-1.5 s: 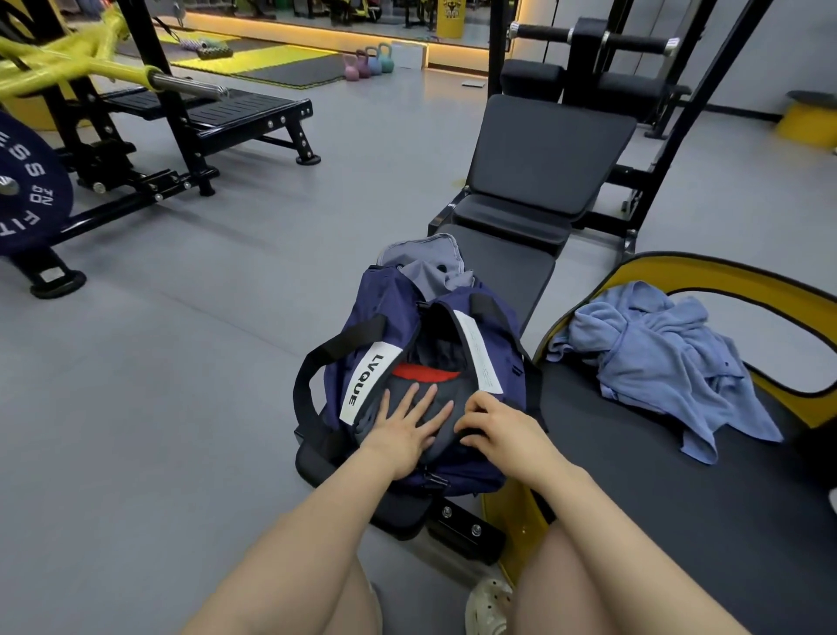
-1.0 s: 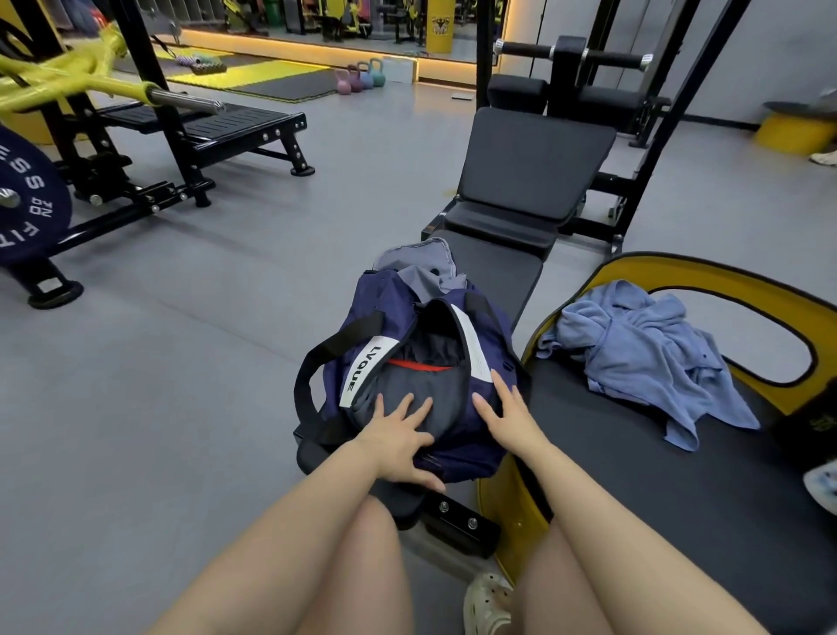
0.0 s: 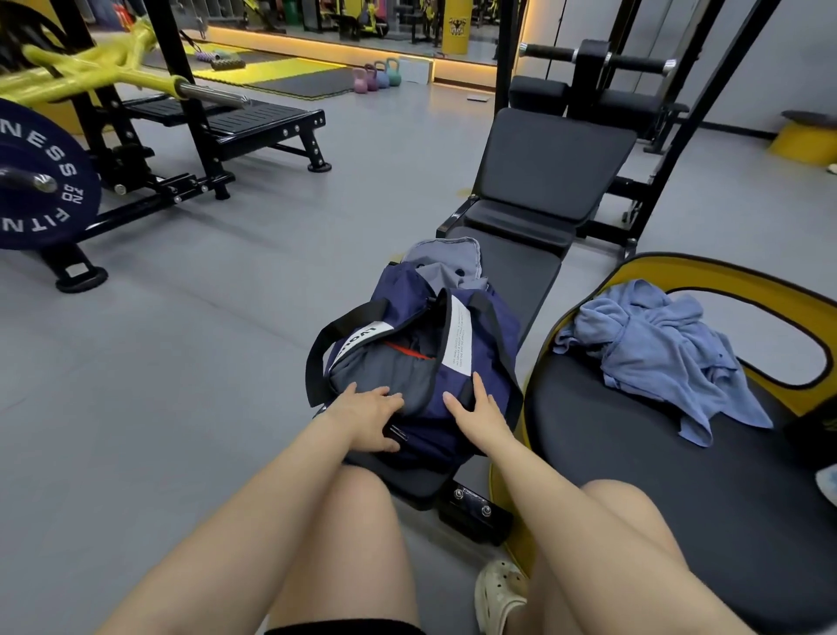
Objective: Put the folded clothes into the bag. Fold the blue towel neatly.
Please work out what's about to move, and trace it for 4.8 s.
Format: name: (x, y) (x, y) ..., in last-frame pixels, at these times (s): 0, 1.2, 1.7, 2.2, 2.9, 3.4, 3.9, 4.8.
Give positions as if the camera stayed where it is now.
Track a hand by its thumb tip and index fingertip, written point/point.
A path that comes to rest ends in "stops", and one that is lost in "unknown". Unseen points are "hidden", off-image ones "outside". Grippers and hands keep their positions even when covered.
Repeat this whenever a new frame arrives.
navy duffel bag: (418, 360) (408, 328) stops
blue towel: (674, 357) (674, 357) (674, 357) (678, 354) (635, 362) (693, 350) (827, 310) outside
left hand: (398, 442)/(401, 395) (652, 381)/(655, 323) (758, 354)/(772, 298) (676, 341)/(681, 303) (632, 329)/(628, 329) (720, 284)/(721, 284) outside unknown
right hand: (444, 391)/(476, 370) (705, 403)/(739, 358) (812, 375)/outside (725, 362)/(745, 327) (652, 335)/(652, 337) (752, 290)/(745, 300) outside unknown

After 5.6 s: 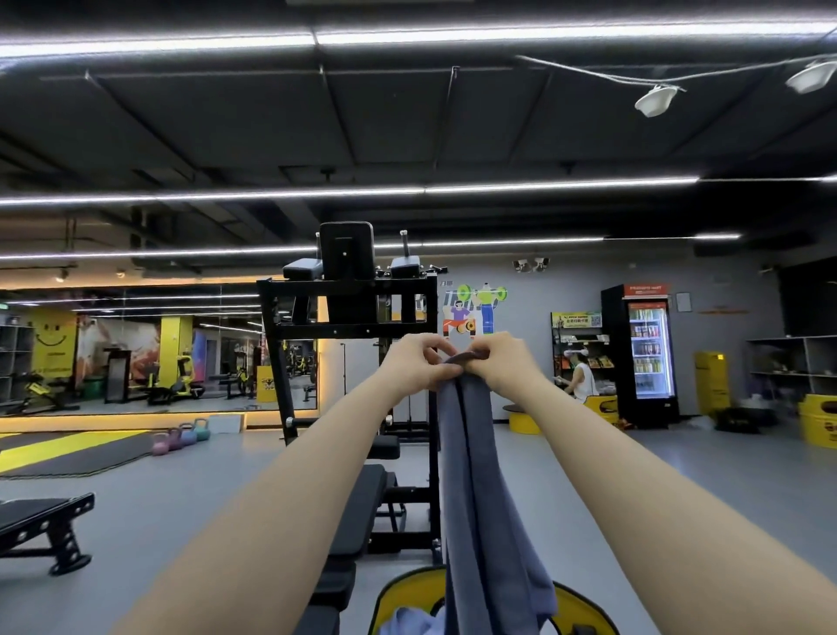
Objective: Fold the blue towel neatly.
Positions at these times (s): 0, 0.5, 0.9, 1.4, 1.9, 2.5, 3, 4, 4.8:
blue towel: (487, 517) (468, 498) (478, 512) (445, 501) (423, 548) (463, 583) (495, 631) outside outside
left hand: (459, 365)/(457, 355) (432, 373)/(426, 370) (446, 374)/(446, 373) (402, 356)/(409, 354) (369, 373)/(369, 377) (347, 386)/(361, 380) (352, 411)/(368, 400) (380, 473)/(392, 471) (377, 629)/(390, 627)
right hand: (460, 360)/(467, 370) (471, 380)/(474, 394) (453, 380)/(464, 392) (505, 407)/(496, 416) (520, 391)/(510, 395) (570, 376)/(558, 374) (588, 394)/(583, 396) (533, 479)/(533, 482) (517, 634)/outside

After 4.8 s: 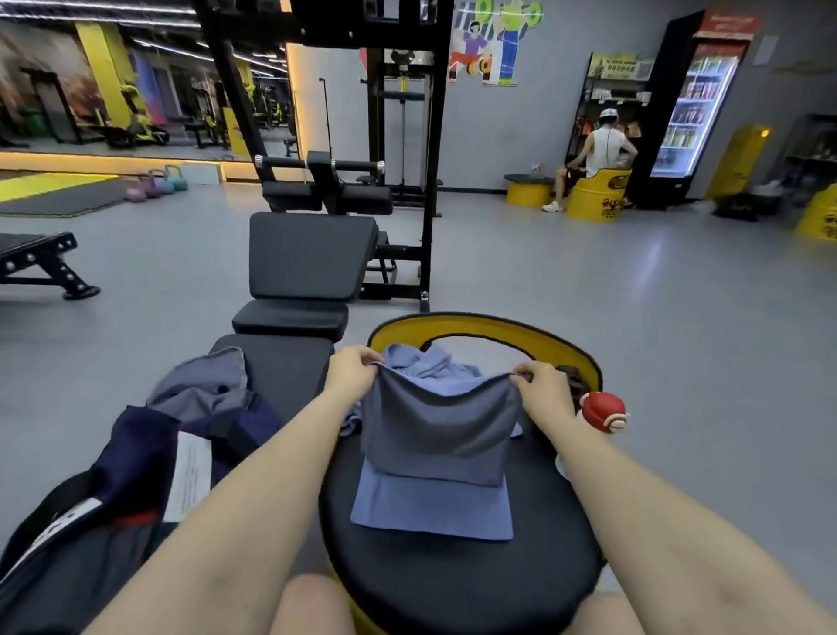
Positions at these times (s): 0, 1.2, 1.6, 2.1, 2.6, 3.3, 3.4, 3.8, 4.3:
blue towel: (435, 452) (434, 530) (435, 532) (436, 532) (438, 526) (448, 546) (446, 542) (455, 528) (482, 574)
left hand: (369, 365)/(383, 364) (358, 487)/(354, 476) (361, 488)/(350, 476) (379, 473)/(380, 471) (369, 439)/(369, 431) (355, 461)/(370, 456) (359, 448)/(368, 445) (348, 422)/(356, 426) (353, 454)/(349, 451)
right hand: (516, 376)/(510, 378) (505, 497)/(503, 502) (496, 494)/(506, 486) (496, 479)/(499, 489) (499, 450)/(508, 442) (526, 458)/(525, 453) (526, 449)/(528, 450) (581, 438)/(589, 436) (629, 463)/(630, 456)

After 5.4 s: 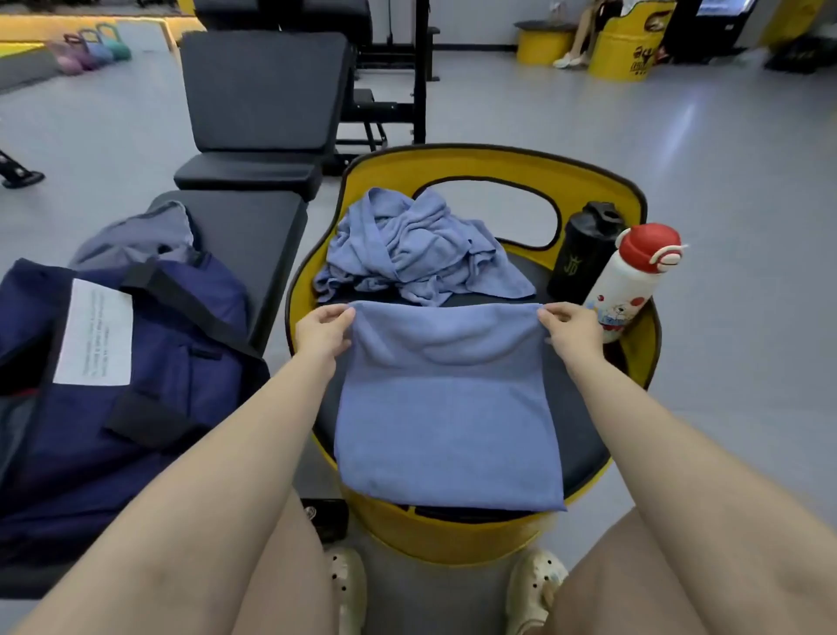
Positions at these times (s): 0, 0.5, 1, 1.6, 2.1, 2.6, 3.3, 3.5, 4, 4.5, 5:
blue towel: (449, 403) (448, 409) (448, 413) (446, 410) (447, 395) (449, 388) (447, 379) (447, 377) (444, 363) stops
left hand: (353, 309)/(354, 308) (361, 357)/(350, 347) (371, 320)/(365, 319) (368, 303)/(365, 301) (374, 295)/(373, 294) (362, 288)/(369, 287) (380, 345)/(372, 343) (369, 335)/(365, 336) (371, 331)/(361, 327) (363, 373)/(352, 362) (362, 394)/(346, 393)
right hand: (539, 310)/(537, 310) (531, 360)/(541, 349) (514, 320)/(511, 320) (517, 319)/(515, 317) (521, 302)/(523, 303) (522, 299)/(520, 296) (507, 329)/(519, 334) (513, 333)/(517, 336) (514, 329)/(522, 334) (525, 383)/(535, 386) (534, 403)/(541, 407)

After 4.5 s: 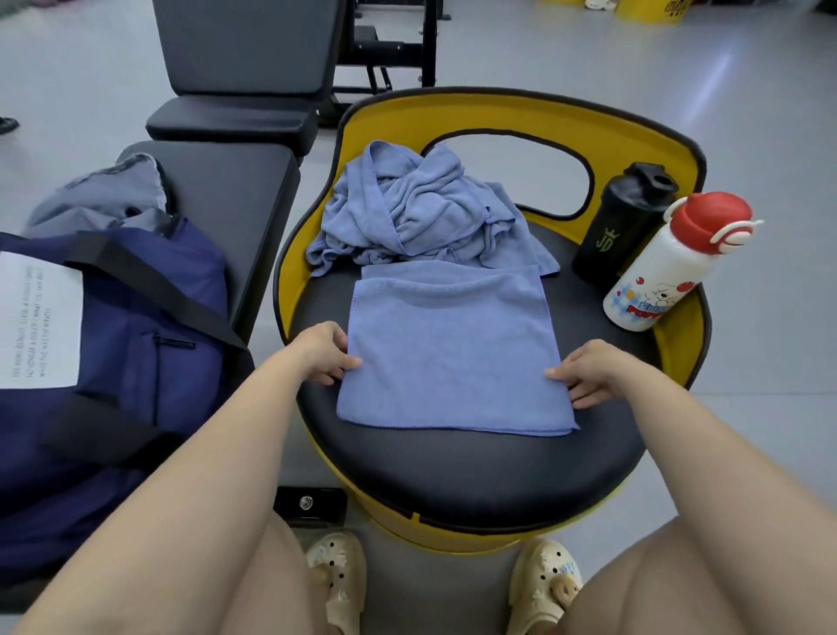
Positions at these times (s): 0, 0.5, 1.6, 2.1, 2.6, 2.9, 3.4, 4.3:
blue towel: (454, 350) (453, 351) (453, 350) (452, 352) (452, 354) (457, 377) (460, 398) (459, 401)
left hand: (361, 360)/(348, 347) (360, 386)/(342, 384) (349, 384)/(337, 388) (358, 385)/(350, 381) (348, 398)/(338, 406) (355, 429)/(330, 435) (363, 387)/(347, 389) (370, 317)/(360, 320)
right hand: (546, 376)/(556, 379) (556, 399)/(563, 405) (561, 402)/(567, 412) (553, 411)/(561, 404) (566, 402)/(569, 405) (583, 436)/(583, 440) (559, 401)/(574, 390) (529, 305)/(530, 308)

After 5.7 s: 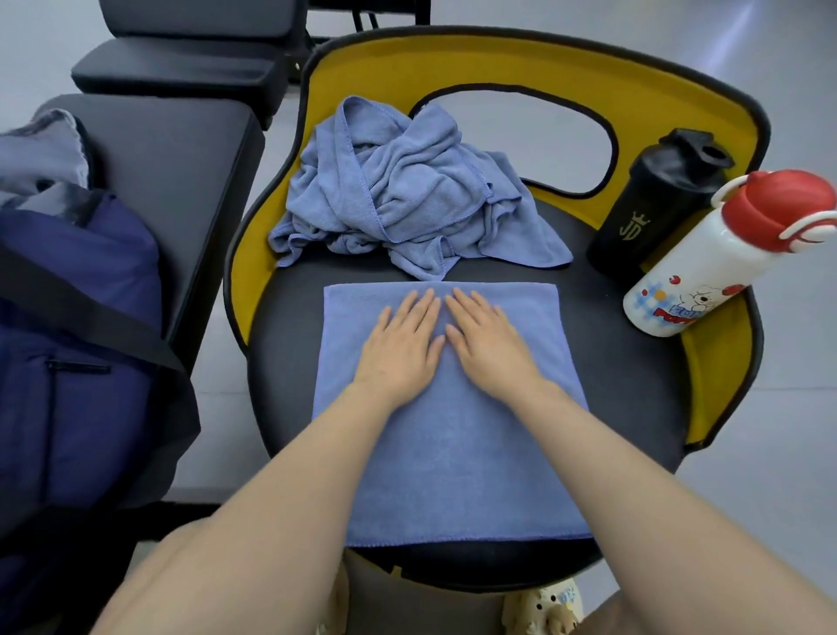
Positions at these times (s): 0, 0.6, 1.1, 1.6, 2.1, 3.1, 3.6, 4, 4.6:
blue towel: (451, 412) (451, 408) (455, 401) (446, 377) (453, 428) (456, 458) (453, 437) stops
left hand: (439, 328)/(435, 291) (350, 299)/(339, 271) (347, 281)/(344, 279) (331, 277)/(334, 266) (297, 388)/(332, 380) (300, 486)/(338, 497) (438, 422)/(431, 371) (393, 415)/(383, 368) (338, 407)/(310, 405)
right hand: (450, 325)/(449, 292) (531, 307)/(541, 282) (531, 288)/(543, 278) (551, 275)/(550, 268) (578, 384)/(581, 380) (609, 490)/(587, 500) (463, 428)/(463, 380) (524, 420)/(535, 375) (481, 423)/(490, 371)

